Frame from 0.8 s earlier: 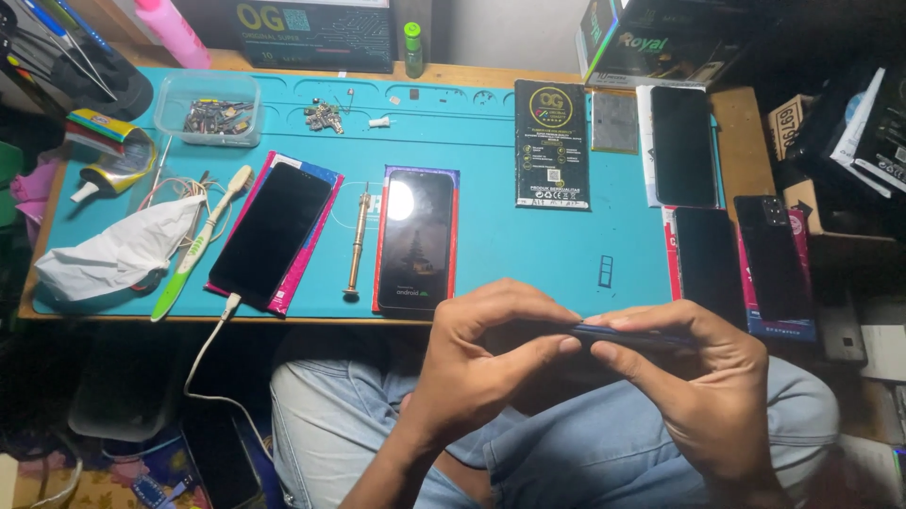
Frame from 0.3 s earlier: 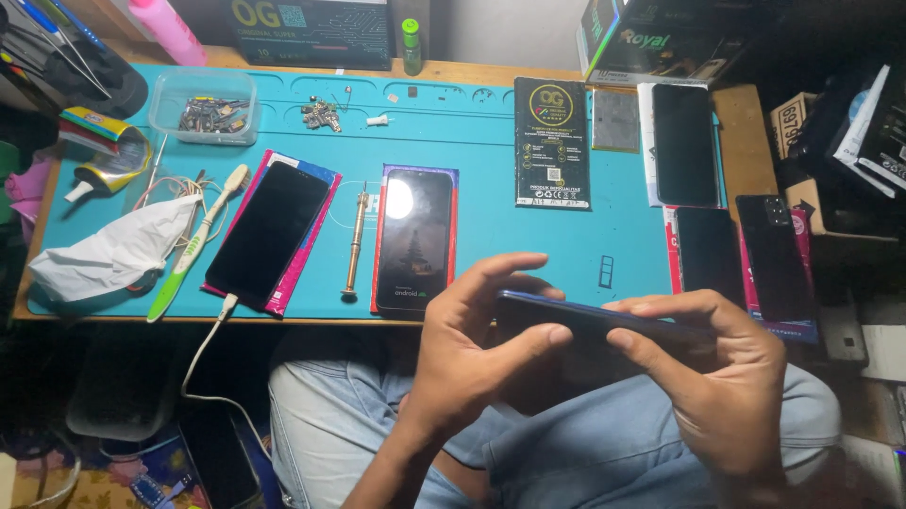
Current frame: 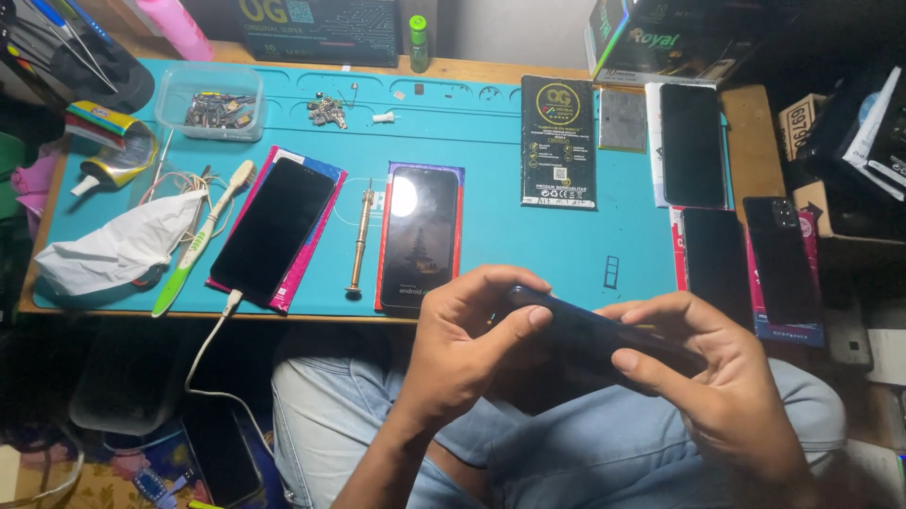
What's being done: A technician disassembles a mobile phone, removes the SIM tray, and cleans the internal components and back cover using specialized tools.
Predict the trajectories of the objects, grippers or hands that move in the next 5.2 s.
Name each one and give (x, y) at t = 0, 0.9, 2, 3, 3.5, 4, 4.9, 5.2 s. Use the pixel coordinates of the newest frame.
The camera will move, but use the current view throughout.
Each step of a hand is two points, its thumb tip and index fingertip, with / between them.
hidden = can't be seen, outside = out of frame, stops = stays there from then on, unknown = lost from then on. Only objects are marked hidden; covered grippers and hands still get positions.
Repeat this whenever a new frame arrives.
dark blue smartphone: (592, 348) (580, 367) (579, 373) (577, 367) (579, 367) (582, 368) (631, 287) (622, 321)
left hand: (545, 311)/(546, 293) (565, 296)/(598, 269) (575, 298)/(610, 283) (562, 277)/(599, 277) (567, 280)/(600, 276) (569, 284)/(603, 276) (610, 347)/(597, 300) (580, 305)/(598, 286)
right hand: (620, 361)/(625, 332) (605, 332)/(545, 352) (603, 330)/(541, 350) (612, 337)/(556, 349) (610, 336)/(549, 341) (609, 335)/(549, 340) (656, 267)/(637, 240) (619, 311)/(628, 236)

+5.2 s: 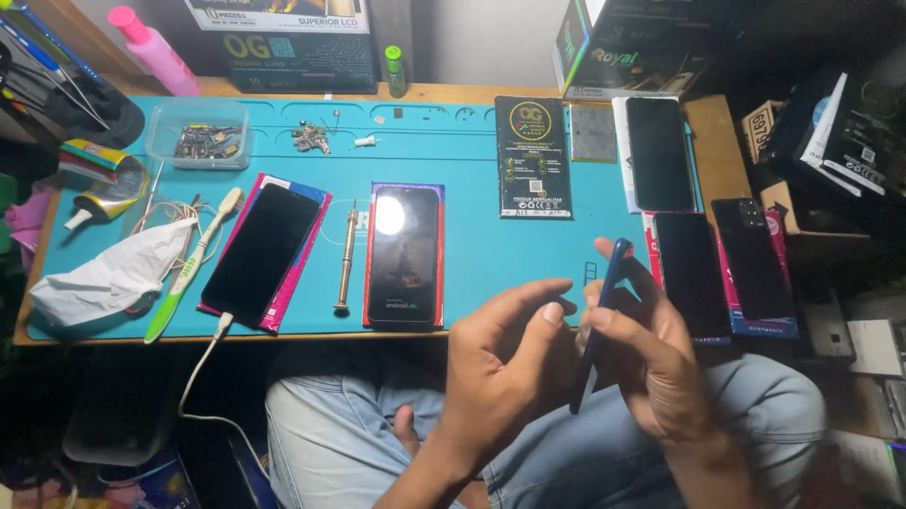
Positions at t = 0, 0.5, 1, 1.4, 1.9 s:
dark blue smartphone: (600, 324) (593, 297) (603, 269) (604, 275) (583, 279)
left hand: (554, 309)/(571, 291) (588, 316)/(586, 283) (566, 317)/(575, 300) (568, 334)/(580, 310) (569, 335)/(565, 297)
right hand: (595, 314)/(601, 243) (570, 349)/(597, 235) (635, 260)/(553, 266) (624, 284)/(584, 258) (640, 260)/(553, 245)

